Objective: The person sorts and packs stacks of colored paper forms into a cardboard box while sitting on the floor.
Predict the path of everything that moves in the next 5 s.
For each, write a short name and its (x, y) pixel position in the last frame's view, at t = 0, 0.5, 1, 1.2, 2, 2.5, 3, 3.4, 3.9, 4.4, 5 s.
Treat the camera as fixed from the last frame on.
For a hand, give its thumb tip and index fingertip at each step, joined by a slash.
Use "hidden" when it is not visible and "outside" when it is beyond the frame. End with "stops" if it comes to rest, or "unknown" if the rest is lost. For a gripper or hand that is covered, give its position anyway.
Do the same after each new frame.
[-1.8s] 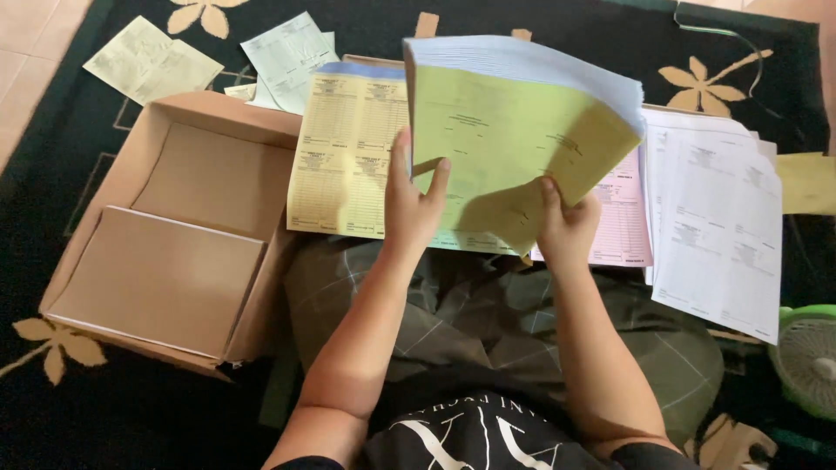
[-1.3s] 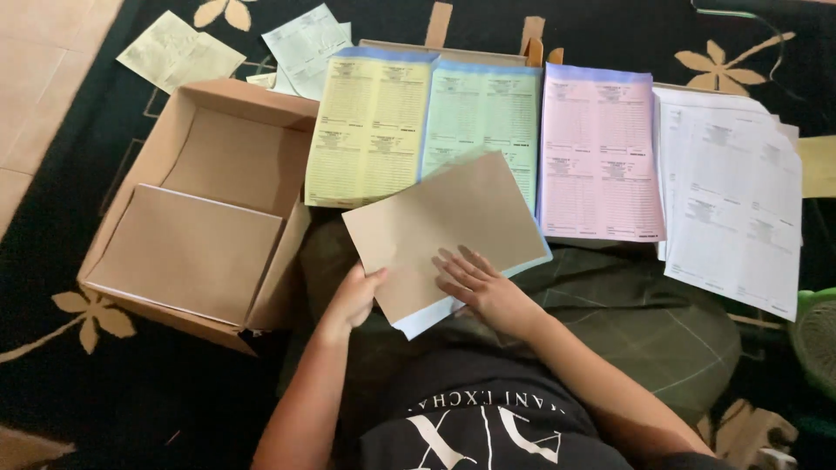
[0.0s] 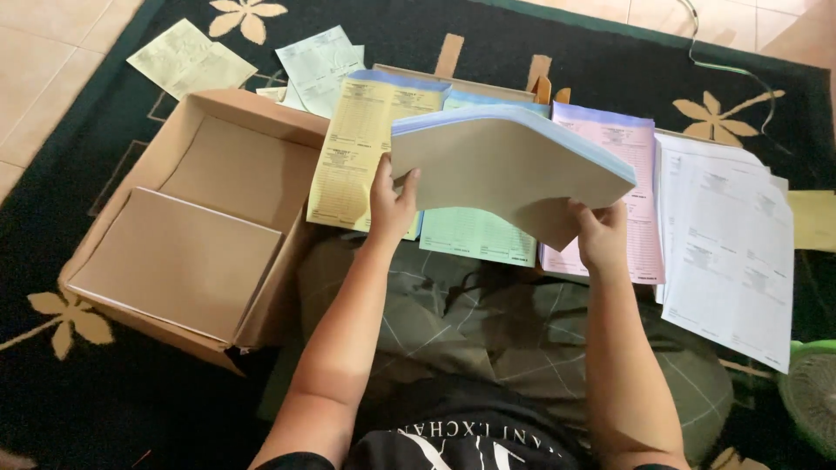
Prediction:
thick stack of collated paper forms: (509, 163) (514, 191) (429, 250) (359, 254) (264, 160) (258, 169) (260, 172) (250, 178) (252, 171) stops
brown cover sheet with gathered forms: (509, 172) (512, 204) (427, 251) (361, 254) (258, 162) (252, 171) (253, 174) (243, 180) (237, 176) (229, 183) (335, 132)
left hand: (416, 170)/(408, 158) (425, 194)/(418, 183) (344, 225)/(344, 196) (218, 187)/(226, 193) (193, 225)/(171, 218) (192, 223)/(172, 219) (194, 224)/(173, 222) (193, 226)/(172, 223) (221, 201)/(219, 205) (249, 178)/(256, 179) (251, 196)/(254, 207)
right hand: (574, 204)/(583, 179) (579, 208)/(581, 190) (513, 281)/(516, 290) (438, 285)/(444, 306) (306, 167)/(314, 159) (301, 175)/(313, 170) (292, 192)/(318, 172) (286, 196)/(298, 160) (289, 198)/(280, 168) (276, 191)/(280, 170) (469, 184)/(462, 186)

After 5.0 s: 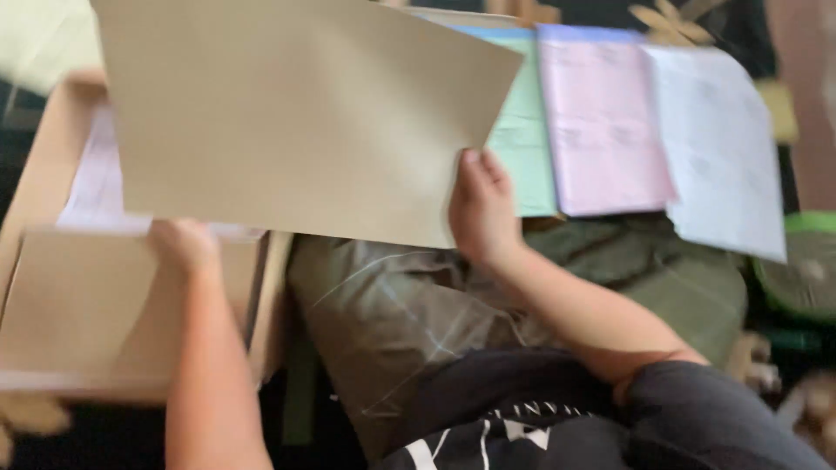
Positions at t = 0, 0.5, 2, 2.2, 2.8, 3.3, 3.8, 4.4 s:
brown cover sheet with gathered forms: (300, 117) outside (643, 117) (629, 119) (518, 94) (495, 129) stops
left hand: (189, 211)/(197, 222) (496, 195)/(508, 197) (582, 217)/(577, 210) (592, 209)/(589, 210) (474, 220)/(472, 203) (465, 214)/(461, 219) stops
right hand: (479, 155)/(470, 158) outside (634, 191)/(622, 175) (614, 207)/(610, 180) (520, 162)/(502, 152) (498, 209)/(481, 186) (484, 221)/(480, 186) (482, 224)/(479, 186)

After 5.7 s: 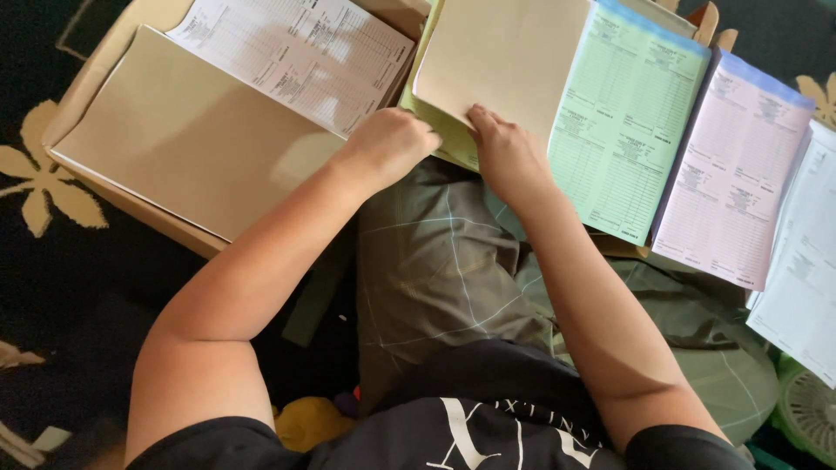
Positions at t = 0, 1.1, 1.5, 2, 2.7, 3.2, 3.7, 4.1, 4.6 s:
brown cover sheet with gathered forms: (503, 55) (504, 68) (502, 71) (499, 81) outside outside outside outside outside
left hand: (422, 146)/(414, 153) (449, 162)/(441, 146) (438, 158)/(432, 149) (437, 150)/(386, 127) (759, 325)/(777, 315) (751, 337)/(784, 324) (752, 340)/(787, 327) (769, 325)/(774, 327) (688, 270)/(694, 238)
right hand: (473, 132)/(470, 120) (474, 146)/(463, 126) (474, 149)/(463, 126) (450, 159)/(464, 126) outside (835, 352)/(835, 326) (811, 351)/(815, 321) (809, 348)/(820, 323) outside

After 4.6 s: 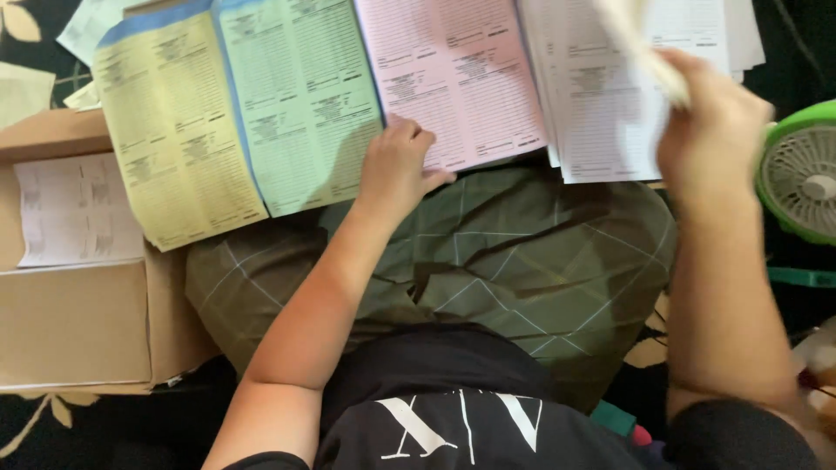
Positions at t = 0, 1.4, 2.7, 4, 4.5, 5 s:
brown cover sheet with gathered forms: (640, 46) (450, 82) (455, 69) (460, 53) (456, 53) (454, 57)
left hand: (452, 176)/(434, 143) (414, 188)/(398, 179) (409, 180)/(400, 185) (422, 176)/(401, 158) (412, 172)/(402, 160) (407, 181)/(410, 176)
right hand: (675, 93)/(653, 67) (470, 166)/(449, 141) (458, 179)/(450, 144) (465, 151)/(455, 133) stops

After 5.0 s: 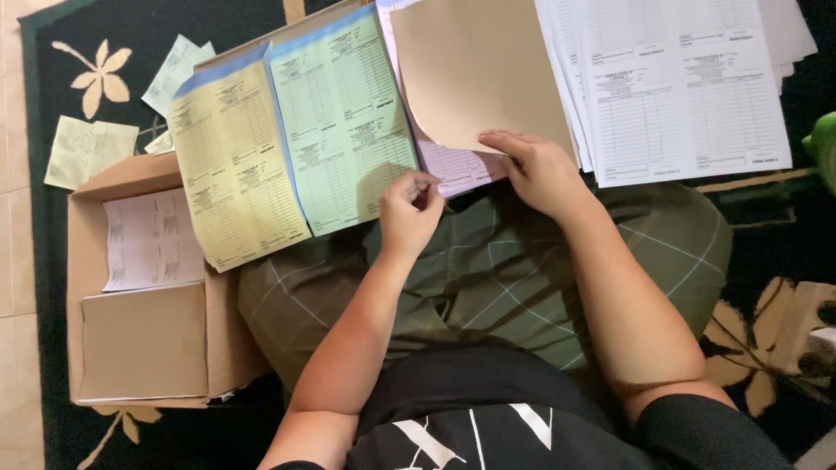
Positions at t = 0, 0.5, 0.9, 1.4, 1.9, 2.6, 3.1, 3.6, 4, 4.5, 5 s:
brown cover sheet with gathered forms: (477, 68) (473, 78) (473, 79) (473, 85) (475, 84) (476, 87) (476, 93) (478, 93) (470, 93) (412, 71) (315, 129)
left hand: (437, 189)/(440, 184) (476, 196)/(470, 182) (476, 194)/(474, 179) (483, 205)/(471, 184) (483, 200)/(472, 183) (472, 194)/(468, 186) (473, 188)/(466, 186) (482, 191)/(468, 182) (465, 181)/(467, 179) (350, 224)/(331, 202) (333, 233)/(323, 224)
right hand: (498, 156)/(480, 142) (498, 162)/(478, 150) (497, 160)/(479, 151) (493, 165)/(478, 153) (491, 163)/(479, 151) (493, 167)/(478, 154) (483, 191)/(477, 156) (479, 189)/(476, 157) (476, 190)/(471, 155) (470, 131)/(443, 118) (358, 194)/(345, 190)

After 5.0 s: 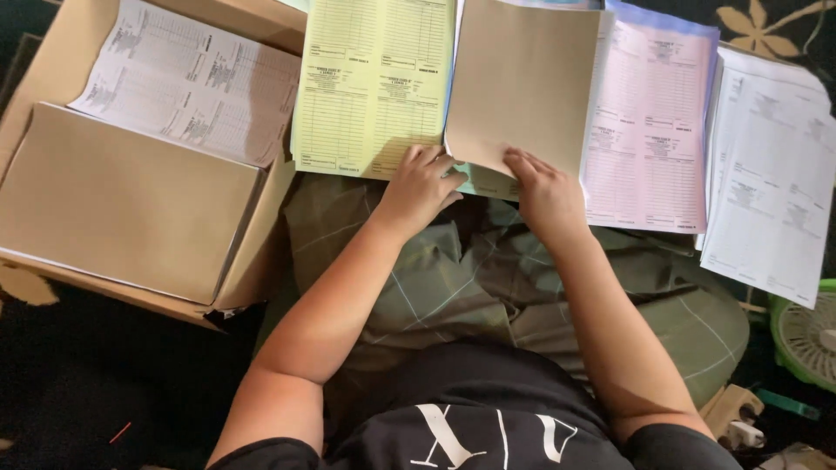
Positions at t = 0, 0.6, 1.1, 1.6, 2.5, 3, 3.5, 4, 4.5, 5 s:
brown cover sheet with gathered forms: (522, 89) (525, 70) (387, 67) (571, 78) (814, 214) (832, 185) (667, 135) (572, 73) (524, 100) (520, 96)
left hand: (459, 195)/(460, 182) (406, 148)/(404, 134) (331, 164)/(334, 163) (618, 207)/(638, 203) (710, 265)/(722, 256) (661, 222)/(668, 204) (622, 215)/(625, 214) (486, 203)/(494, 172) (485, 201)/(484, 184) (480, 184)/(470, 192)
right hand: (522, 173)/(506, 162) (570, 156)/(561, 148) (386, 163)/(374, 125) (664, 202)/(684, 174) (799, 273)/(786, 251) (835, 248)/(825, 235) (641, 222)/(642, 189) (607, 135)/(584, 118) (534, 191)/(511, 160) (508, 202)/(503, 162)

